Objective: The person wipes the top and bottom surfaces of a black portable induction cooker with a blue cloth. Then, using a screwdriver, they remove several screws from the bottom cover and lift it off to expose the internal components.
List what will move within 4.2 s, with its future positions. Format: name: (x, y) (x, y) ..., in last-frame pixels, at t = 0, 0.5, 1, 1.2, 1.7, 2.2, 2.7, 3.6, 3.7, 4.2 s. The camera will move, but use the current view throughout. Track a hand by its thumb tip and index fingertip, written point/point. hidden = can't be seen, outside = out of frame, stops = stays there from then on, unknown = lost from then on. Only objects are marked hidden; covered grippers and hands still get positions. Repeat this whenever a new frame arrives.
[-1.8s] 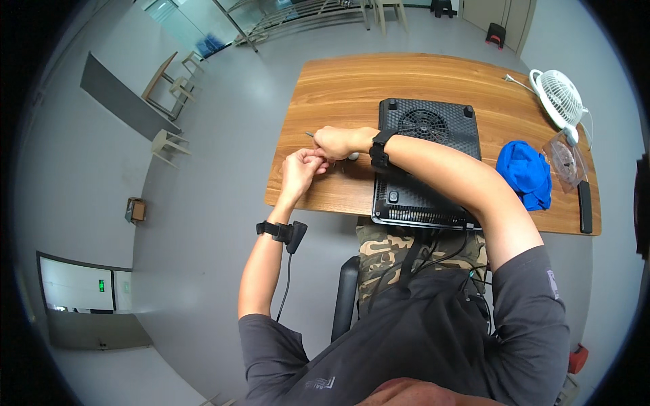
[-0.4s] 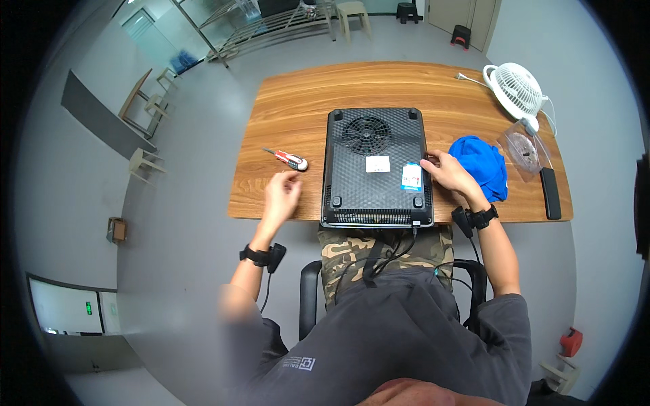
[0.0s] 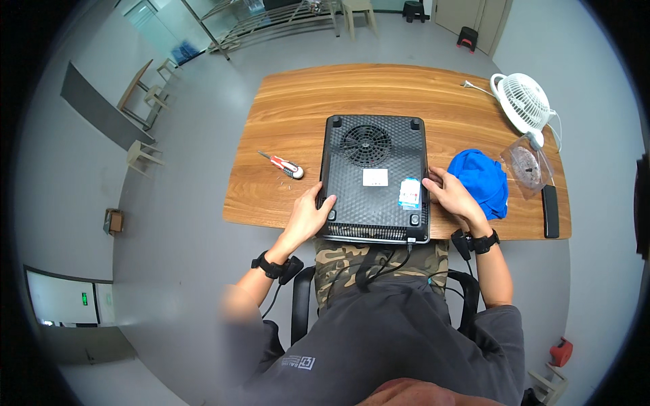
black induction cooker body with copper coil: (374, 179) (401, 170) (416, 170) (416, 171) (417, 170) (422, 157) (386, 140) (319, 150) (310, 147) (374, 159)
black cooker top panel with cream lining: hidden hidden hidden hidden hidden (426, 192) (426, 192) (426, 192) (426, 192) (472, 193)
left hand: (333, 198)/(318, 184) (366, 192)/(347, 177) (392, 207)/(363, 171) (393, 204)/(364, 170) (386, 203)/(361, 172) (372, 196)/(359, 167) (344, 163)/(340, 151) (268, 150)/(278, 137) (251, 160)/(266, 146) (311, 166)/(326, 167)
right hand: (424, 181)/(426, 167) (441, 180)/(453, 163) (452, 183)/(466, 164) unknown

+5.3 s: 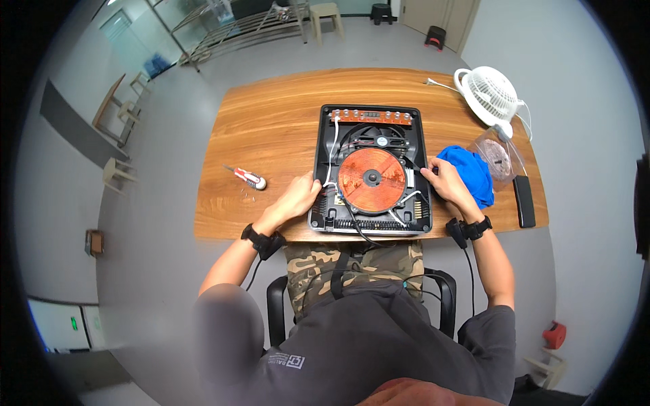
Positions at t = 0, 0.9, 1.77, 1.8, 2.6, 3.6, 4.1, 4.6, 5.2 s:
black induction cooker body with copper coil: (371, 170) (357, 165) stops
red and white screwdriver: (249, 178) (249, 178) (249, 178) (249, 178) (249, 178) (254, 175) (256, 136) (367, 117) (386, 118)
black cooker top panel with cream lining: (370, 234) (353, 234) (364, 229) stops
left hand: (317, 181)/(315, 181) (309, 179)/(305, 181) (304, 184)/(304, 180) (304, 184)/(304, 180) (290, 180)/(288, 178) (258, 184)/(268, 172) (258, 145)/(260, 126) (361, 118)/(363, 101) (383, 123)/(384, 104)
right hand: (421, 170)/(432, 174) (408, 157)/(416, 157) (404, 160)/(413, 161) (404, 160)/(413, 161) (403, 161)/(411, 162) (405, 160)/(414, 162) (403, 160)/(412, 162) (401, 148)/(400, 138) (376, 140)/(379, 130)

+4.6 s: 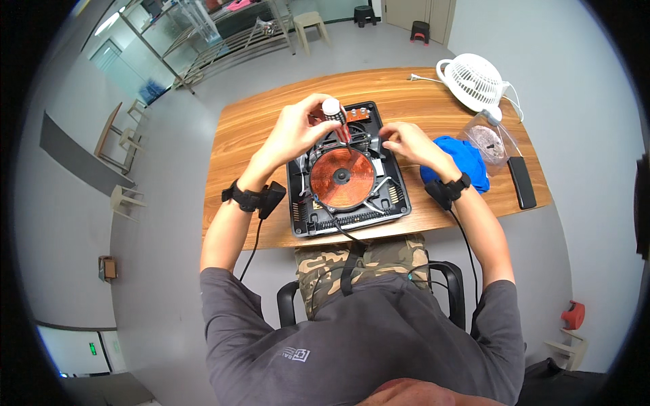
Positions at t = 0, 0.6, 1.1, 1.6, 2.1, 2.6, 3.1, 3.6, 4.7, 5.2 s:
red and white screwdriver: (338, 122) (359, 120) (361, 120) (362, 117) (360, 116) (358, 113) (361, 118) (361, 122) (364, 119) (358, 122)
left hand: (335, 123)/(336, 107) (358, 125)/(357, 106) (360, 126)/(359, 106) (363, 123)/(354, 103) (365, 122)/(348, 107) (363, 120)/(353, 101) (369, 124)/(360, 97) (363, 124)/(369, 106) (372, 118)/(355, 105) (368, 117)/(350, 108)
right hand: (384, 146)/(383, 136) (356, 142)/(358, 131) (356, 143)/(360, 133) (360, 140)/(362, 126) (354, 136)/(359, 121) (354, 132)/(360, 118) (358, 138)/(362, 127) (362, 143)/(361, 133) (359, 136)/(362, 117) (351, 143)/(358, 125)

